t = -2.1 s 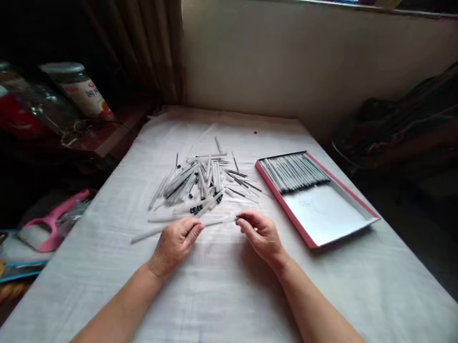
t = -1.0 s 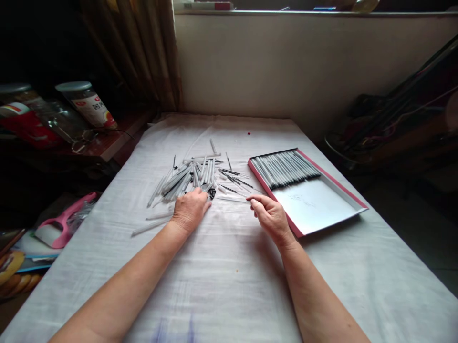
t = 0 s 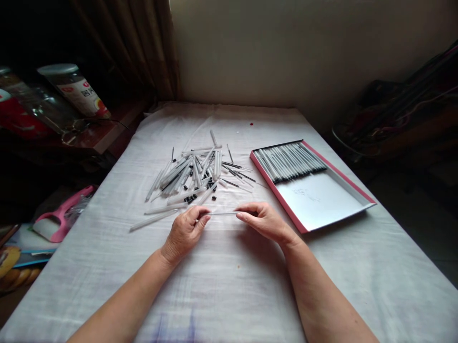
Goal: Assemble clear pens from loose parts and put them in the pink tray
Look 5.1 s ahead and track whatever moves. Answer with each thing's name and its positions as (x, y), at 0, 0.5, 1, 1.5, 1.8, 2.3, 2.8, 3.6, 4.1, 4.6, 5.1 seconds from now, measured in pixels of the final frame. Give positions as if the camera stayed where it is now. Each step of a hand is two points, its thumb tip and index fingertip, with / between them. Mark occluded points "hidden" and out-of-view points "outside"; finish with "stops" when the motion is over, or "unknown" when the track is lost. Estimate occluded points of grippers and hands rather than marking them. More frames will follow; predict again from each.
clear pen barrel with refill: (225, 212) (222, 216) (270, 161) (263, 165) (257, 160) hidden hidden hidden hidden hidden hidden
clear pen barrel: (202, 198) (202, 198) (202, 198) (202, 198) (202, 198) (201, 193) (193, 194) (194, 196) stops
thin black ink refill: hidden hidden hidden hidden hidden hidden (232, 182) (237, 186) (240, 183) (244, 183) (243, 189)
clear pen cap: (210, 212) (210, 217) (258, 151) hidden hidden hidden hidden hidden hidden hidden hidden
left hand: (208, 216)/(210, 214) (207, 217)/(210, 216) (203, 207)/(204, 195) (205, 211)/(208, 201) (202, 208)/(206, 202) (196, 202)/(200, 199) (197, 206)/(202, 201) (196, 208)/(199, 203) (188, 204)/(195, 196) (190, 205)/(197, 197) (193, 208)/(200, 198)
right hand: (237, 216)/(233, 215) (234, 215)/(229, 216) (277, 167)/(274, 168) (267, 168)/(266, 170) (258, 165)/(256, 164) (215, 173)/(221, 177) (226, 177)/(226, 175) (252, 193)/(251, 193) (261, 184)/(261, 182) (267, 182)/(267, 180) (265, 183)/(263, 181)

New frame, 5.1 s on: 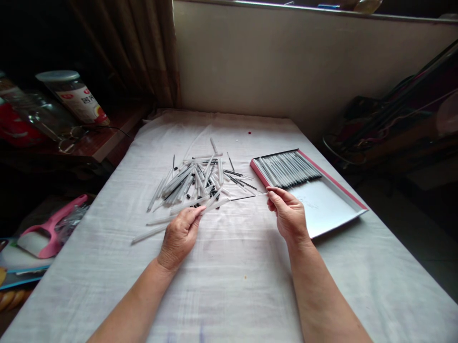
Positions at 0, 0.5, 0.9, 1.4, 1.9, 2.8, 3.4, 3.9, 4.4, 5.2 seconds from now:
clear pen barrel: (206, 208) (206, 207) (204, 205) (219, 210) (217, 212) (217, 213) (218, 213) (220, 210) (220, 212) (221, 218)
thin black ink refill: (248, 197) (223, 199) hidden hidden hidden hidden hidden hidden hidden hidden
small black pen plug: (218, 208) (218, 208) (220, 205) (240, 205) (237, 207) (237, 211) (239, 208) (241, 206) (241, 207) hidden
left hand: (199, 217)/(205, 207) (198, 214)/(201, 208) (197, 213)/(198, 207) (203, 220)/(207, 214) (203, 220)/(208, 214) (203, 221)/(208, 215) (206, 221)/(206, 209) (205, 218)/(203, 214) (205, 218)/(204, 217) (214, 220)/(209, 215)
right hand: (269, 192)/(267, 189) (229, 205)/(227, 195) (221, 208)/(217, 207) (241, 203)/(239, 203) (238, 208)/(236, 206) (238, 209)/(236, 209) (241, 208)/(240, 210) (242, 205)/(242, 207) (242, 206)/(241, 205) (236, 219)/(233, 218)

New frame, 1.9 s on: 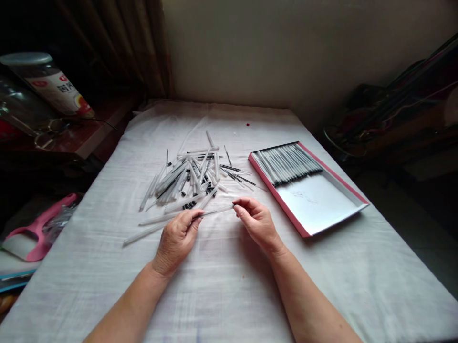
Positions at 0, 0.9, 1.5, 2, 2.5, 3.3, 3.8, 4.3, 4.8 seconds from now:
clear pen barrel: (213, 212) (213, 213) (214, 213) (216, 209) (216, 211) (217, 217) (250, 192) (244, 203) (227, 220)
clear pen cap: hidden hidden hidden hidden hidden hidden (222, 179) (214, 202) (210, 221)
left hand: (198, 220)/(203, 213) (199, 220)/(203, 214) (201, 221)/(201, 208) (200, 218)/(199, 213) (200, 218)/(200, 216) (210, 220)/(205, 214) (223, 190)/(223, 190) (213, 206)/(212, 202) (208, 224)/(210, 218)
right hand: (235, 207)/(233, 204) (236, 207)/(233, 207) (238, 206)/(237, 209) (239, 204)/(239, 205) (239, 204)/(238, 203) (233, 218)/(230, 217) (264, 196)/(259, 204) (260, 205)/(257, 209) (243, 219)/(241, 222)

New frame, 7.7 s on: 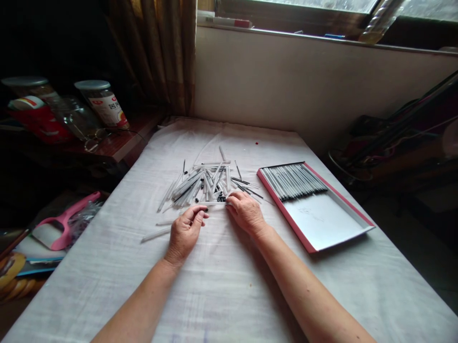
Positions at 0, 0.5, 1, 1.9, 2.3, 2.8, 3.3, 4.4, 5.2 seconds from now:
clear pen barrel: (217, 207) (215, 217) (206, 209) (212, 218) (211, 222) (217, 222) (213, 216) (217, 220) (217, 221)
thin black ink refill: (254, 194) (254, 194) (253, 193) (250, 204) (246, 209) (228, 216) hidden hidden hidden
small black pen plug: hidden (228, 205) (228, 205) (228, 205) (228, 205) (228, 205) (228, 205) (233, 217) (233, 219)
left hand: (203, 213)/(206, 209) (208, 217)/(211, 218) (203, 216)/(204, 211) (211, 223)/(212, 217) (213, 224)/(214, 219) (213, 226)/(219, 216) (209, 222)/(212, 215) (213, 225)/(217, 219) (213, 226)/(218, 220)
right hand: (229, 206)/(225, 204) (224, 221)/(218, 216) (261, 202)/(261, 203) (279, 194)/(277, 196) (270, 196)/(269, 199) (234, 214)/(231, 213) (229, 208)/(228, 204) (235, 219)/(230, 215) (236, 217)/(234, 224)

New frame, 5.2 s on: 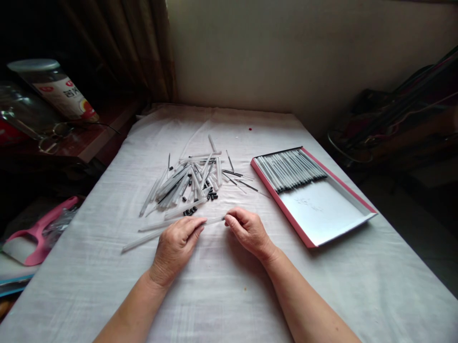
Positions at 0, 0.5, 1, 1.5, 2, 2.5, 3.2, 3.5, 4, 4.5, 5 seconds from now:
clear pen barrel: (206, 222) (205, 222) (208, 218) (209, 220) (209, 223) (209, 222) (200, 212) (201, 215) (203, 215) (209, 219) (195, 210)
small black pen plug: (224, 218) (223, 218) (228, 213) (229, 213) (228, 214) (228, 215) (224, 211) (223, 210) (221, 207) (226, 214) (207, 198)
clear pen cap: hidden hidden hidden hidden hidden hidden hidden (216, 186) (235, 194) (235, 212) (234, 216)
left hand: (201, 228)/(207, 220) (201, 228)/(206, 220) (200, 226)/(197, 221) (201, 227)/(200, 220) (202, 229)/(202, 225) (203, 229)/(204, 223) (194, 222)/(195, 215) (195, 222)/(197, 216) (197, 223)/(199, 216) (200, 226)/(203, 220) (193, 220)/(194, 217)
right hand: (226, 217)/(225, 224) (225, 220)/(222, 217) (230, 215)/(227, 212) (230, 215)/(227, 211) (229, 215)/(227, 212) (229, 215)/(227, 212) (219, 188)/(217, 187) (217, 186)/(218, 187) (235, 197)/(233, 195) (238, 213)/(234, 209) (238, 216)/(233, 212)

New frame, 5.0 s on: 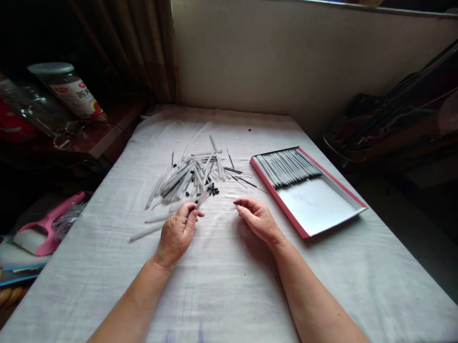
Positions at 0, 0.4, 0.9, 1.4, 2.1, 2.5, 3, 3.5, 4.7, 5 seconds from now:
clear pen barrel: (198, 203) (181, 198) (202, 231) (214, 220) (217, 225) (217, 222) (220, 209) (274, 164) hidden hidden
small black pen plug: (209, 191) (163, 185) (195, 257) hidden hidden hidden hidden hidden hidden hidden
clear pen cap: (234, 209) (234, 207) (232, 210) (232, 209) (231, 222) (228, 219) (236, 195) hidden hidden hidden
left hand: (197, 211)/(197, 209) (187, 204)/(189, 201) (209, 225)/(205, 220) (211, 226)/(214, 220) (212, 231)/(219, 225) (212, 228)/(218, 223) (214, 222)/(215, 223) (214, 222)/(214, 218) (207, 213)/(209, 210) (208, 214)/(209, 211)
right hand: (238, 208)/(233, 205) (236, 207)/(232, 206) (235, 207)/(231, 205) (236, 208)/(230, 205) (231, 222)/(232, 219) (227, 219)/(229, 216) (225, 203)/(223, 205) (272, 163)/(274, 165) (228, 177)/(230, 175) (230, 178)/(228, 179)

